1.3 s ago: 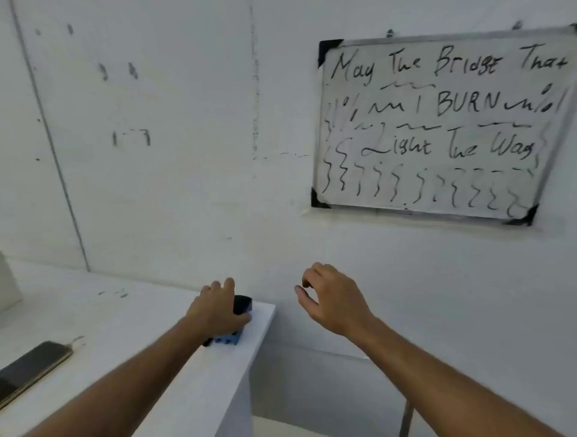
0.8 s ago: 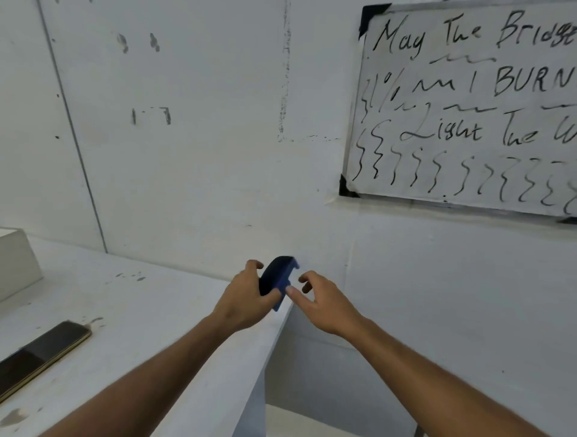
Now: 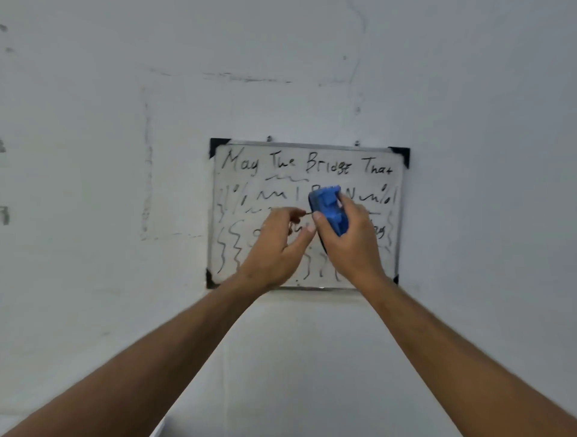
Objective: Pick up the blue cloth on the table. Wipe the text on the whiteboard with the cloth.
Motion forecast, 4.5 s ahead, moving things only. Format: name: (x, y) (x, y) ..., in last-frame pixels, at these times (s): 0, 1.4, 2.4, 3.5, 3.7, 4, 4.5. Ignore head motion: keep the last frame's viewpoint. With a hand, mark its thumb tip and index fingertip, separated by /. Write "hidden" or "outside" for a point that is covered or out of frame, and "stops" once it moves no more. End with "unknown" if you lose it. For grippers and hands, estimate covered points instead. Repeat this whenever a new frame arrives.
blue whiteboard eraser: (329, 213) (385, 178) (389, 178) (364, 181) (376, 170) (381, 171) (367, 177)
left hand: (314, 225)/(303, 211) (334, 172)/(333, 146) (325, 170)/(332, 145) (324, 180)/(326, 146) (328, 181)/(327, 148) (322, 179)/(326, 144) (279, 172)/(274, 140)
right hand: (318, 211)/(334, 193) (386, 200)/(379, 178) (381, 194)/(380, 174) (355, 204)/(360, 174) (362, 189)/(372, 160) (369, 191)/(377, 162) (358, 200)/(363, 170)

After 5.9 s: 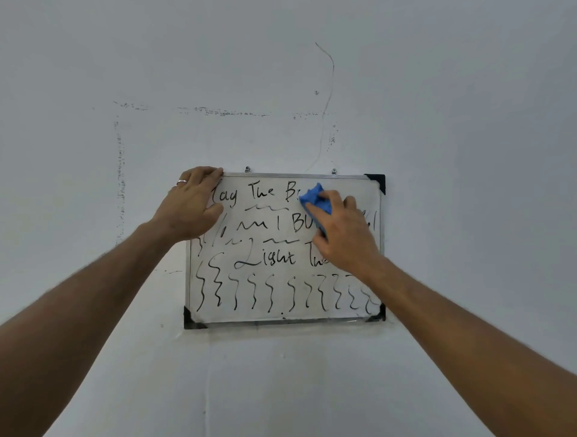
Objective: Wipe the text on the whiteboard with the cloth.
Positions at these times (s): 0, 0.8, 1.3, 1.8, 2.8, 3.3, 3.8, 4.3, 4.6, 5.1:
blue whiteboard eraser: (316, 205) (301, 198) (297, 196) (287, 202) (273, 193) (248, 200) (235, 187) (211, 204) (214, 196) (223, 207)
left hand: (218, 204)/(218, 172) (219, 208)/(218, 171) (220, 206)/(217, 172) (217, 209)/(217, 171) (206, 206)/(205, 172) (211, 206)/(212, 197) (244, 208)/(229, 185) (213, 223)/(197, 186) (218, 218)/(204, 181) (220, 227)/(216, 187)
right hand: (319, 231)/(312, 200) (295, 226)/(295, 196) (290, 217)/(293, 190) (281, 225)/(283, 194) (264, 214)/(269, 185) (242, 223)/(241, 191) (249, 219)/(243, 174) (292, 199)/(290, 168) (298, 197)/(291, 171) (343, 212)/(347, 187)

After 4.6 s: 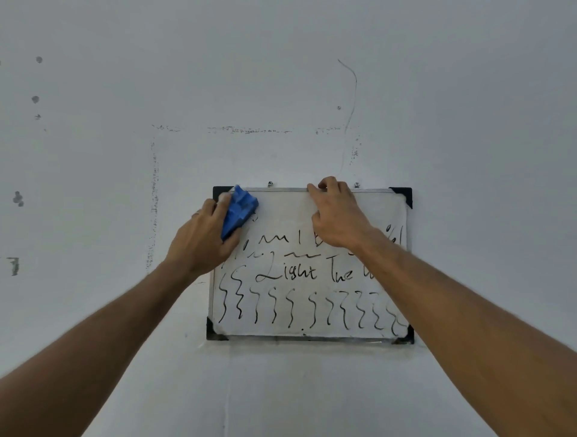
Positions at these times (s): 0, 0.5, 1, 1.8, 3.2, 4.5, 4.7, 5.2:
blue whiteboard eraser: (237, 210) (245, 221) (243, 215) (272, 219) (219, 238) (213, 253) (207, 238) (227, 245)
left hand: (240, 231)/(228, 196) (242, 240)/(239, 201) (244, 234)/(235, 198) (267, 235)/(271, 199) (223, 256)/(212, 225) (198, 271)/(214, 239) (196, 257)/(206, 224) (218, 262)/(226, 228)
right hand: (319, 211)/(313, 185) (366, 226)/(370, 200) (387, 227)/(398, 202) (380, 235)/(394, 204) (374, 228)/(387, 211) (370, 233)/(385, 213) stops

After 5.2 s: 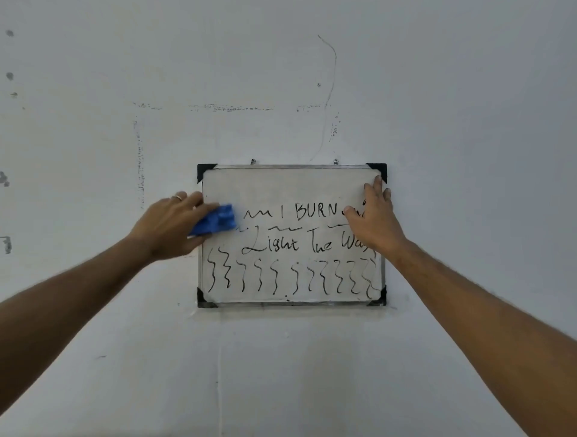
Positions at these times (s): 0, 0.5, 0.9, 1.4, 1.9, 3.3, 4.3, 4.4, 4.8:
blue whiteboard eraser: (214, 221) (229, 230) (230, 210) (243, 213) (270, 227) (287, 225) (344, 210) (337, 210) (352, 223)
left hand: (205, 237)/(212, 205) (218, 248)/(231, 216) (224, 228)/(226, 196) (238, 228)/(239, 197) (270, 244)/(263, 215) (222, 231)/(212, 197) (225, 230)/(220, 201) stops
right hand: (348, 207)/(365, 185) (349, 207)/(367, 184) (349, 207)/(367, 184) (352, 206)/(368, 183) (319, 206)/(328, 197) (290, 243)/(290, 216) (343, 225)/(348, 199) (337, 230)/(341, 203) (353, 239)/(353, 212)

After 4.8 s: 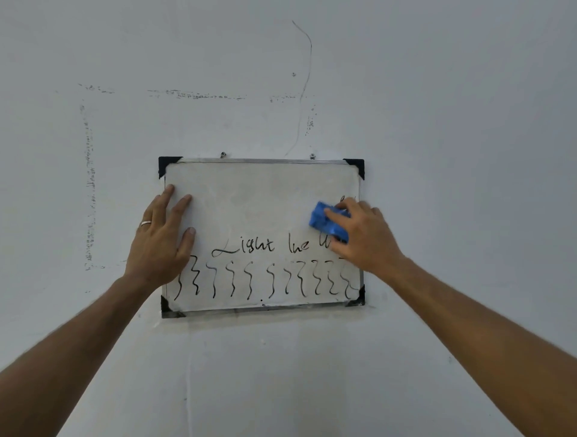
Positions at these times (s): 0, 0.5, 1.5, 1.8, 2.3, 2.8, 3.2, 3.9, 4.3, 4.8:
blue whiteboard eraser: (330, 222) (338, 225) (363, 219) (359, 217) (348, 229) (336, 237) (332, 218) (304, 247) (312, 230) (295, 245)
right hand: (332, 238)/(331, 210) (342, 244)/(339, 216) (367, 238)/(364, 211) (363, 238)/(360, 210) (353, 247)/(345, 220) (342, 260)/(331, 234) (335, 239)/(332, 211) (311, 269)/(301, 243) (317, 252)/(309, 224) (302, 263)/(291, 237)

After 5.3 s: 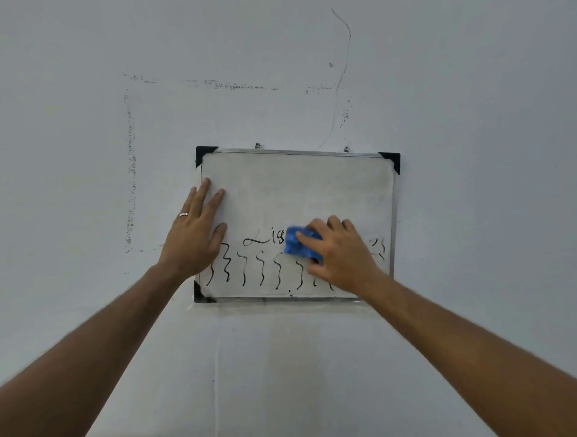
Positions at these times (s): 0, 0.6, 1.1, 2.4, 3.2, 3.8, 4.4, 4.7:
blue whiteboard eraser: (304, 242) (296, 242) (280, 237) (258, 226) (238, 230) (263, 224) (257, 211) (230, 214)
left hand: (224, 225)/(219, 190) (223, 226)/(219, 191) (220, 228)/(217, 192) (195, 228)/(214, 195) (194, 223)/(203, 191) (195, 227)/(204, 195) (278, 218)/(264, 203) (241, 224)/(217, 190)
right hand: (312, 262)/(303, 236) (306, 261)/(293, 237) (287, 258)/(284, 233) (266, 245)/(264, 221) (245, 247)/(245, 221) (267, 244)/(267, 217) (260, 243)/(267, 198) (350, 208)/(353, 189)

